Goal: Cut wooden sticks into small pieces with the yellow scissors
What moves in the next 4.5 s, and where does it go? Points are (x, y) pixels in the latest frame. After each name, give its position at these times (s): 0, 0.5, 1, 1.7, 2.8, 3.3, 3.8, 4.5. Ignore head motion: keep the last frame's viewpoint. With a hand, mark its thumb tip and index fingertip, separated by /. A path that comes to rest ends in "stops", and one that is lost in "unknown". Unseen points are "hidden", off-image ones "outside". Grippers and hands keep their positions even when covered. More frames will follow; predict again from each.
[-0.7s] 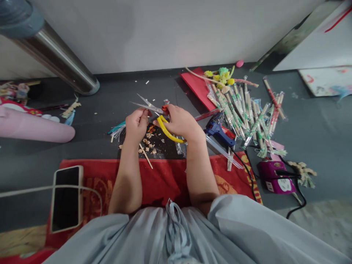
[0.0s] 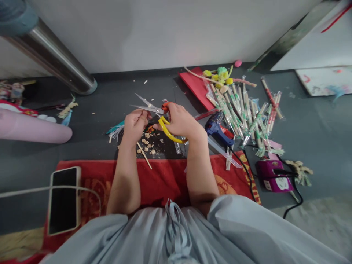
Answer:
thin wooden stick: (147, 110) (147, 112) (145, 111) (144, 114) (134, 113) (130, 106) (141, 109) (141, 109)
left hand: (147, 109)/(149, 119) (149, 112)/(149, 121) (147, 111)/(148, 119) (146, 113)/(145, 123) (135, 113)/(136, 113) (130, 109)/(136, 109) (141, 112)/(145, 115) (142, 112)/(146, 113)
right hand: (152, 126)/(163, 110) (153, 126)/(163, 113) (153, 124)/(164, 120) (151, 126)/(162, 125) (153, 122)/(164, 118) (154, 123)/(166, 116) (150, 124)/(164, 116) (148, 124)/(163, 118)

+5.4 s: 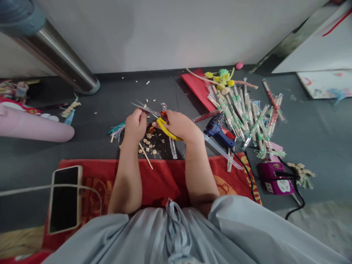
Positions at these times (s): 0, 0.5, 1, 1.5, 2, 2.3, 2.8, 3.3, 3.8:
yellow-handled scissors: (159, 117) (160, 114) (162, 102) (160, 103) (159, 104) (159, 104) (159, 103) (155, 105) (156, 110)
thin wooden stick: (142, 110) (144, 106) (144, 81) (144, 83) (143, 84) (143, 84) (144, 82) (133, 96) (138, 103)
left hand: (143, 112)/(147, 116) (144, 109)/(148, 110) (157, 116)/(158, 106) (170, 133)/(162, 103) (170, 133)/(162, 105) (169, 132)/(163, 107) (169, 129)/(162, 104) (135, 105)/(125, 95) (140, 107)/(140, 105)
right hand: (151, 124)/(165, 121) (155, 119)/(169, 119) (151, 102)/(159, 114) (151, 103)/(156, 116) (150, 104)/(155, 114) (149, 104)/(154, 114) (150, 104)/(157, 113) (148, 109)/(159, 103) (150, 117)/(158, 108)

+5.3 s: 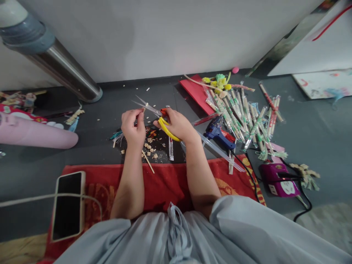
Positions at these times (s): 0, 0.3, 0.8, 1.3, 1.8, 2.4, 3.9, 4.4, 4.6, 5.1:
yellow-handled scissors: (160, 116) (160, 117) (159, 118) (158, 119) (157, 119) (156, 120) (155, 110) (152, 111) stops
thin wooden stick: (142, 111) (143, 111) (143, 111) (140, 112) (142, 114) (141, 114) (138, 97) stops
left hand: (142, 114)/(145, 112) (141, 113)/(144, 113) (139, 114)/(143, 112) (140, 114)/(142, 116) (141, 115)/(145, 117) (140, 115)/(143, 117) (151, 126)/(149, 105) (165, 136)/(158, 106) stops
right hand: (153, 122)/(161, 117) (153, 123)/(161, 118) (151, 123)/(163, 124) (150, 125)/(163, 124) (150, 126)/(161, 123) (148, 126)/(161, 122) (147, 114)/(154, 120) (145, 115)/(154, 122) stops

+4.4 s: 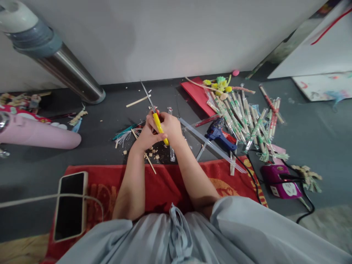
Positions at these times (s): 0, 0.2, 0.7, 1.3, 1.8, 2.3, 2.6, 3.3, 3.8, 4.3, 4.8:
yellow-handled scissors: (155, 112) (155, 113) (155, 113) (156, 112) (161, 114) (162, 119) stops
thin wooden stick: (138, 100) (139, 101) (139, 101) (139, 101) (144, 110) (145, 116) stops
left hand: (167, 137)/(160, 108) (167, 139)/(160, 109) (167, 138)/(161, 110) (157, 135)/(151, 105) (146, 114)/(140, 108) (147, 117)/(146, 118) (149, 117)/(148, 118) (149, 117)/(149, 117) (150, 117)/(149, 118) stops
right hand: (148, 116)/(156, 123) (148, 116)/(156, 123) (148, 116)/(156, 124) (150, 116)/(158, 120) (161, 118)/(164, 111) (161, 123)/(163, 116) (161, 123)/(164, 116) (158, 124)/(165, 115) stops

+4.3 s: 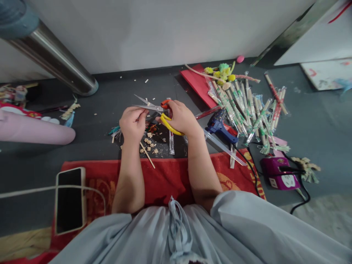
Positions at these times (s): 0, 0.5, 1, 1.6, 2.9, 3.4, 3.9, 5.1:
yellow-handled scissors: (162, 112) (162, 113) (158, 110) (154, 111) (157, 110) stops
thin wooden stick: (144, 109) (144, 109) (138, 105) (134, 103) (139, 104) stops
left hand: (146, 110)/(148, 112) (145, 111)/(148, 113) (139, 105)/(137, 99) (133, 104)/(134, 103) (138, 106)/(141, 109) (140, 107)/(143, 108) (138, 106)/(140, 106) (141, 108)/(141, 106)
right hand: (156, 118)/(163, 108) (157, 119)/(163, 110) (151, 114)/(160, 110) (149, 116)/(158, 118) (148, 116)/(159, 112) (147, 116)/(159, 112) (149, 116)/(161, 115) (148, 118)/(159, 108)

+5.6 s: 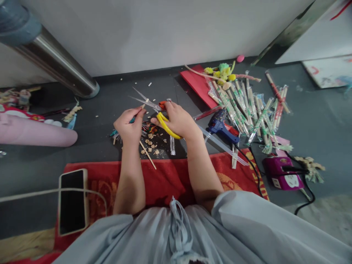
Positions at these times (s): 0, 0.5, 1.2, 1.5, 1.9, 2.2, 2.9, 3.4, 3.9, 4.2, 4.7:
left hand: (143, 110)/(143, 109) (143, 108)/(144, 109) (142, 110)/(142, 108) (142, 110)/(143, 109) (144, 112)/(144, 111) (143, 112)/(143, 111) (141, 109)/(143, 113) (143, 109)/(146, 112) (143, 109)/(146, 112) (144, 110)/(147, 114) (146, 111)/(149, 117)
right hand: (149, 121)/(160, 110) (148, 120)/(159, 110) (149, 119)/(160, 111) (149, 118)/(160, 111) (151, 118)/(161, 112) (151, 119)/(163, 117) (149, 120)/(160, 114) (151, 120)/(161, 112) (151, 120)/(162, 115) (149, 122)/(160, 110) (153, 120)/(164, 118)

